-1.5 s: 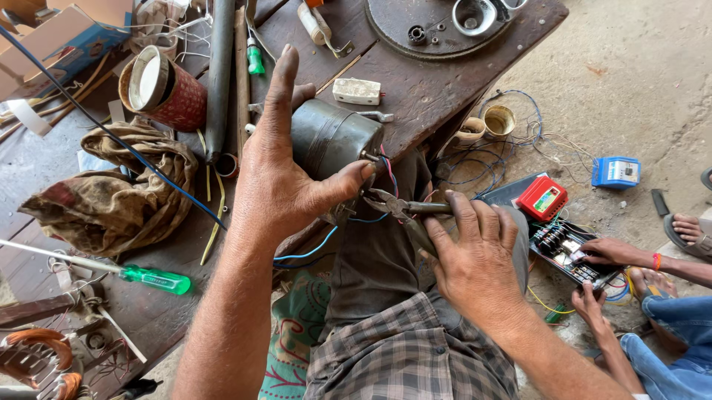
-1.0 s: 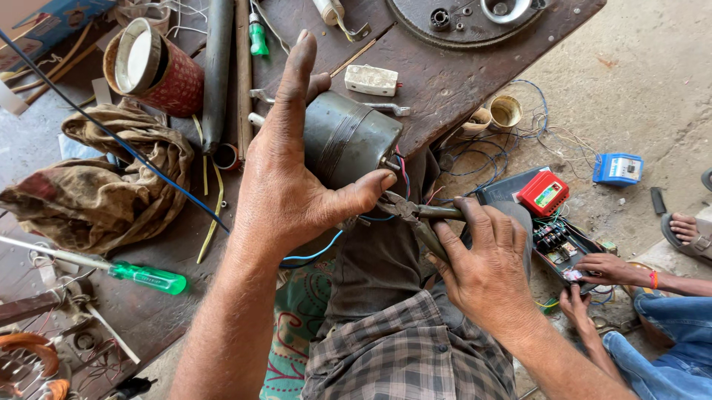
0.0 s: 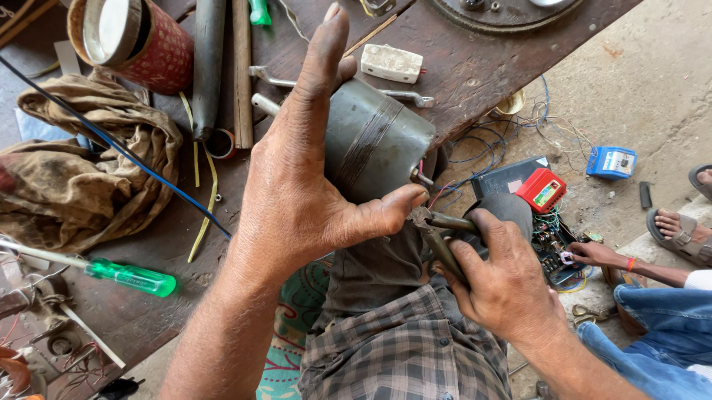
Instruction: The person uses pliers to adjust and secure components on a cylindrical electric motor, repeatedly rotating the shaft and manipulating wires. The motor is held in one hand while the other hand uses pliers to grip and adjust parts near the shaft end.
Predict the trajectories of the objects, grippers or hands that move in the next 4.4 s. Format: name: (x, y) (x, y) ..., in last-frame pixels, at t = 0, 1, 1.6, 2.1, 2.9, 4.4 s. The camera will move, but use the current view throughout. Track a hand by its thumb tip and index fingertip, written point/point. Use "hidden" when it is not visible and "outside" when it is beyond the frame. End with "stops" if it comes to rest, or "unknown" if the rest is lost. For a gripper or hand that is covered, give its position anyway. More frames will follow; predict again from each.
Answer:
grey cylindrical electric motor with shaft and wires: (375, 142) (362, 138) (328, 157) (358, 161) (339, 178) (343, 167)
pliers with dark green handles: (445, 233) (419, 234) (472, 247) (510, 210) (493, 65) (493, 65)
left hand: (415, 198)/(325, 35) (382, 198)/(317, 59) (341, 210)/(320, 130) (265, 213)/(319, 176) (315, 256)/(378, 129) (301, 243)/(361, 129)
right hand: (441, 270)/(453, 240) (429, 279)/(417, 249) (463, 274)/(444, 258) (492, 249)/(496, 221) (432, 153)/(431, 138) (416, 199)/(435, 172)

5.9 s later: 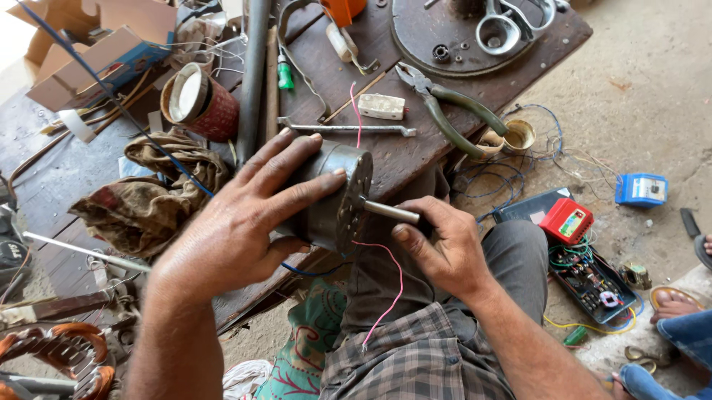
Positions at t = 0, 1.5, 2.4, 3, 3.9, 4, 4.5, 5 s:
grey cylindrical electric motor with shaft and wires: (328, 198) (311, 154) (301, 160) (298, 159) (306, 158) (304, 152) (296, 157) (298, 157)
pliers with dark green handles: (447, 107) (447, 107) (436, 112) (440, 139) (370, 205) (399, 191) (420, 179) (392, 198)
left hand: (305, 252)/(342, 176) (287, 156)/(273, 117) (291, 154)/(284, 136) (289, 149)/(291, 134) (292, 145)/(293, 127) (285, 148)/(287, 129) (267, 167)/(267, 121) (279, 151)/(248, 154)
right hand: (396, 228)/(403, 210) (339, 247)/(352, 217) (430, 150)/(459, 119) (435, 171)/(427, 170) (381, 239)/(371, 231) (404, 223)/(393, 216) (408, 230)/(405, 215) (389, 246)/(384, 232)

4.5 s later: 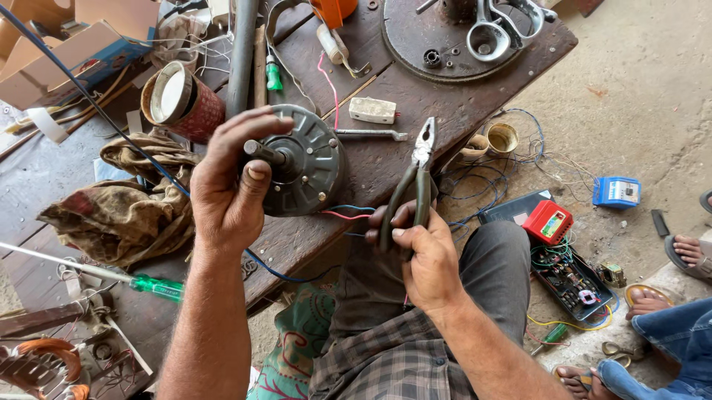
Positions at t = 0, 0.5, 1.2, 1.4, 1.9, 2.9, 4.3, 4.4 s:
grey cylindrical electric motor with shaft and wires: (294, 161) (296, 161) (297, 157) (302, 154) (313, 155) (295, 160) (321, 150) (322, 155)
pliers with dark green handles: (414, 183) (386, 202) (393, 208) (396, 203) (392, 207) (410, 217) (403, 229) (414, 225)
left hand: (265, 171)/(263, 124) (277, 155)/(244, 158) (281, 142)/(279, 140) (294, 146)/(277, 144) (293, 148)/(293, 124) (294, 164)/(260, 113) (310, 126)/(314, 124) (309, 134)/(309, 130)
right hand: (403, 234)/(399, 219) (383, 250)/(378, 236) (387, 256)/(381, 244) (388, 253)/(382, 241) (391, 246)/(382, 229) (404, 262)/(398, 251) (411, 281)/(401, 268) (413, 270)/(406, 259)

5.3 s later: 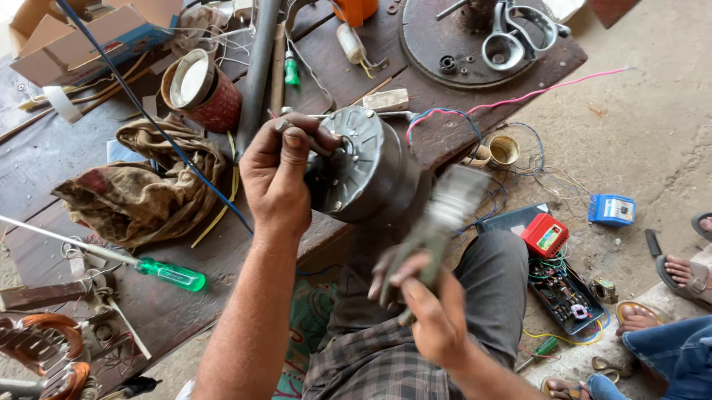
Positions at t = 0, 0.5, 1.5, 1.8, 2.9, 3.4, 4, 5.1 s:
grey cylindrical electric motor with shaft and wires: (358, 164) (359, 162) (356, 167) (354, 169) (338, 164) (343, 162) (343, 166) (351, 164)
pliers with dark green handles: (434, 236) (465, 218) (418, 180) (418, 180) (426, 201) (410, 197) (409, 201) (406, 208)
left hand: (297, 130)/(317, 123) (297, 127)/(315, 120) (299, 151)/(293, 125) (307, 141)/(289, 143) (288, 145)/(291, 122) (285, 152)/(293, 119) (296, 140)/(286, 137) (308, 154)/(308, 126)
right hand: (412, 282)/(395, 275) (453, 265)/(430, 259) (394, 213)/(382, 214) (397, 215)/(386, 213) (434, 232)/(417, 251) (399, 240)/(389, 246) (394, 242)/(385, 248) (396, 253)/(391, 258)

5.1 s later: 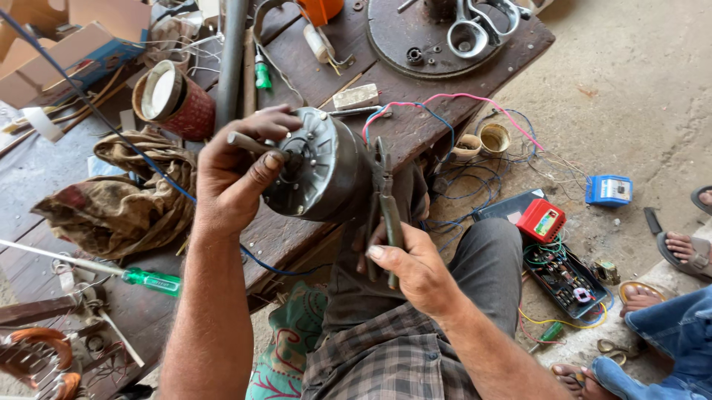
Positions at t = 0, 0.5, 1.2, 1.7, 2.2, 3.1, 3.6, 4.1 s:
grey cylindrical electric motor with shaft and wires: (318, 166) (331, 169) (350, 157) (346, 162) (327, 165) (331, 168) (341, 178) (338, 179)
pliers with dark green handles: (383, 206) (414, 234) (438, 218) (427, 230) (376, 219) (395, 244) (428, 161) (401, 176)
left hand: (273, 160)/(274, 133) (324, 161)/(317, 153) (354, 148)/(359, 127) (287, 119)/(301, 119) (263, 99)/(283, 104) (282, 101)/(286, 112) (309, 130)/(325, 109) (292, 122)/(297, 95)
right hand: (376, 250)/(373, 256) (405, 270)/(395, 267) (430, 270)/(418, 264) (421, 282)/(417, 283) (375, 287)/(374, 280) (382, 281)/(387, 275) (398, 216)/(405, 210) (375, 226)/(383, 215)

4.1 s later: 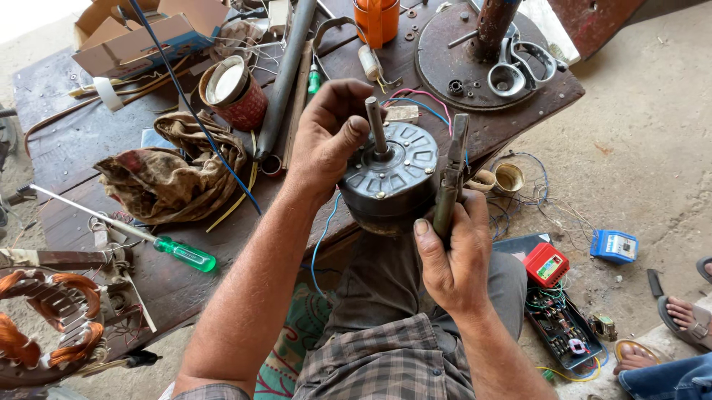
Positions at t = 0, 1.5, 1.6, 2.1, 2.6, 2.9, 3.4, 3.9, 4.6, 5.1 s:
grey cylindrical electric motor with shaft and wires: (389, 176) (370, 151) (361, 151) (343, 147) (353, 156) (338, 159) (360, 143) (369, 150) stops
pliers with dark green handles: (451, 181) (436, 201) (450, 186) (436, 102) (453, 109) stops
left hand: (361, 116)/(366, 94) (383, 126)/(392, 100) (360, 139)/(372, 115) (326, 136)/(298, 118) (318, 172)/(291, 138) (318, 159)/(294, 122) (370, 178)/(314, 125) (383, 198)/(341, 138) (390, 207)/(344, 138) (392, 209)/(345, 136)
right hand: (420, 223)/(425, 216) (415, 243)/(412, 235) (436, 229)/(444, 217) (436, 126)/(449, 104) (343, 148)/(363, 106) (331, 152)/(337, 138) (414, 200)/(424, 182) (453, 195)/(419, 220) (405, 210)/(432, 186) (423, 211)/(448, 186)

